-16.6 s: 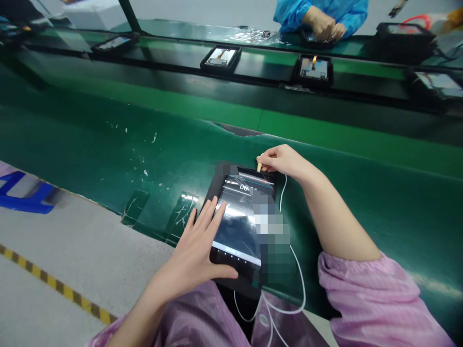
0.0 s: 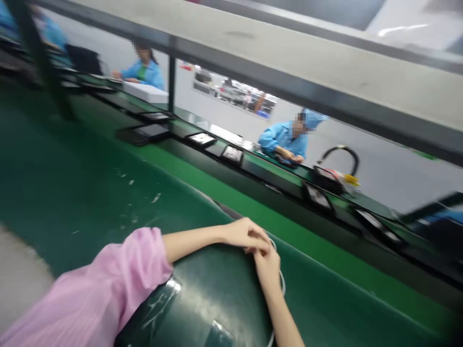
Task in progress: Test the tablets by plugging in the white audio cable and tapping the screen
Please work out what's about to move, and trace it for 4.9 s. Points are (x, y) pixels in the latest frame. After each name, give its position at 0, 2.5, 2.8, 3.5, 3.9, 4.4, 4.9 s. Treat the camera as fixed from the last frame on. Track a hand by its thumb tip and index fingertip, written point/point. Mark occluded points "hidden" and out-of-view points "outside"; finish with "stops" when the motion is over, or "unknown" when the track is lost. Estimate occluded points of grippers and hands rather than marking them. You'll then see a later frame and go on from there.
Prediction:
tablet in black foam tray: (145, 133) (174, 206) outside outside outside outside outside
white audio cable with yellow plug: (282, 280) hidden (270, 242) (243, 237) (237, 233) (238, 232) outside
left hand: (274, 245)/(269, 246) (174, 219)/(171, 216) (191, 338)/(173, 315) outside/(189, 291) outside/(190, 281) stops

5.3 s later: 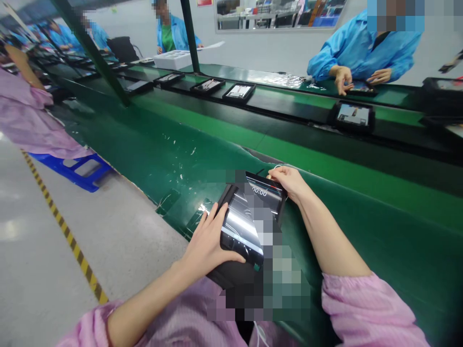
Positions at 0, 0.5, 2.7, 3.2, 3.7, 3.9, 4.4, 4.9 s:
white audio cable with yellow plug: (279, 167) (274, 290) (322, 312) (322, 310) (306, 323) (281, 333) outside (284, 201)
left hand: (242, 258)/(227, 203) (243, 256)/(228, 205) (243, 234)/(230, 200) (244, 235)/(230, 200) (243, 233)/(230, 199) (241, 234)/(230, 200) (241, 246)/(228, 201) (233, 261)/(229, 209)
right hand: (263, 172)/(270, 177) (275, 275)/(263, 266) (253, 304)/outside (290, 318)/outside outside (245, 341)/(237, 336) outside (272, 168)/(274, 179)

